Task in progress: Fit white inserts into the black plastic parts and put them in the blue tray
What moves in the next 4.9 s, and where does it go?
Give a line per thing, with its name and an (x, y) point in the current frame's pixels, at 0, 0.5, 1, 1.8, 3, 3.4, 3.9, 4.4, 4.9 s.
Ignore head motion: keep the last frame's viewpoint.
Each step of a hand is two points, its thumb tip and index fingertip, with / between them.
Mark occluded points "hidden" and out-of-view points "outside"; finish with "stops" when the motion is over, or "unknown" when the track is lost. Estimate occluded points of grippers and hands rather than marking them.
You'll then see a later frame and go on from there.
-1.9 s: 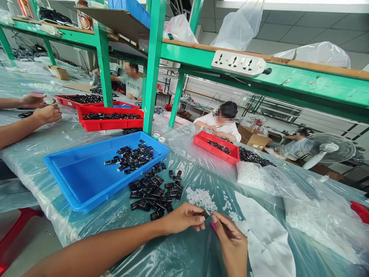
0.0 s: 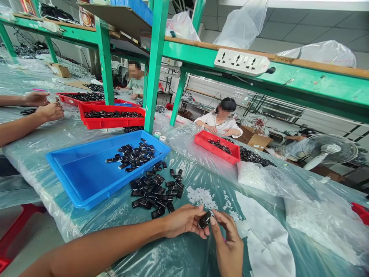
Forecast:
black plastic part: (205, 220) (204, 218) (199, 195) (162, 166) hidden hidden hidden hidden hidden
black plastic part: hidden hidden hidden hidden (197, 196) (203, 204) (198, 214) (200, 215) (200, 218)
translucent glue bottle: (243, 228) (243, 228) (243, 228) (243, 228) (235, 225) (234, 219) (230, 218) (224, 222) (226, 227)
left hand: (204, 203)/(212, 226) (210, 220)/(213, 230) (205, 206)/(206, 196) (160, 180)/(164, 178) (197, 203)/(202, 194) (212, 214)/(205, 209) (208, 229)/(209, 219) (205, 226)/(210, 216) (206, 228)/(210, 220)
right hand: (213, 221)/(213, 213) (212, 223)/(211, 215) (211, 221)/(209, 213) (217, 231)/(211, 220) (228, 226)/(232, 222) (232, 222)/(233, 206) (238, 220)/(230, 224) (233, 217)/(224, 220) (229, 221)/(227, 219)

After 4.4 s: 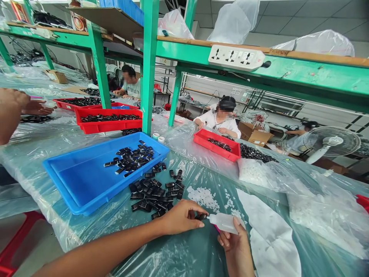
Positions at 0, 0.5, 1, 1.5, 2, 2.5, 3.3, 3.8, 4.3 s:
translucent glue bottle: (225, 222) (227, 227) (227, 228) (227, 231) (228, 227) stops
right hand: (234, 217)/(225, 220) (229, 221)/(228, 218) (227, 222)/(227, 219) (225, 227)/(226, 223) (231, 222)/(228, 219) (229, 222)/(228, 219) (230, 223)/(229, 219) (225, 228)/(227, 222) (231, 223)/(230, 219)

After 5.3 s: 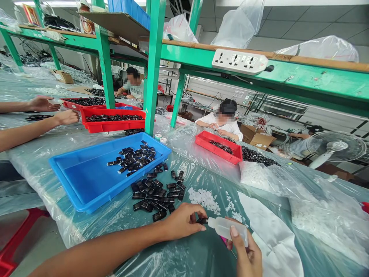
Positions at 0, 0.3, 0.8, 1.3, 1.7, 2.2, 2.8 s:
translucent glue bottle: (229, 229) (229, 229) (232, 228) (230, 229) (246, 221) (243, 220) (234, 222)
right hand: (233, 223)/(229, 222) (231, 224)/(230, 221) (237, 223)/(231, 221) (234, 223)/(229, 220) (256, 226)/(248, 221) (240, 221)/(241, 211) (231, 228)/(234, 211)

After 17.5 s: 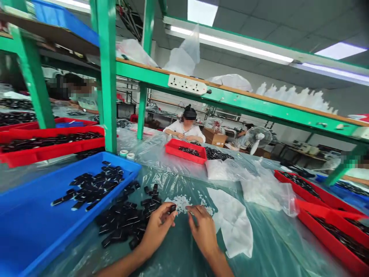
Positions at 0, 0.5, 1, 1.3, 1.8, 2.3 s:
black plastic part: (172, 209) (174, 215) (177, 221) (178, 221) (179, 223) (179, 225)
left hand: (178, 211)/(178, 207) (179, 217)/(180, 215) (181, 224)/(183, 222) (182, 225)/(184, 222) (183, 227)/(186, 225) (183, 228)/(187, 224)

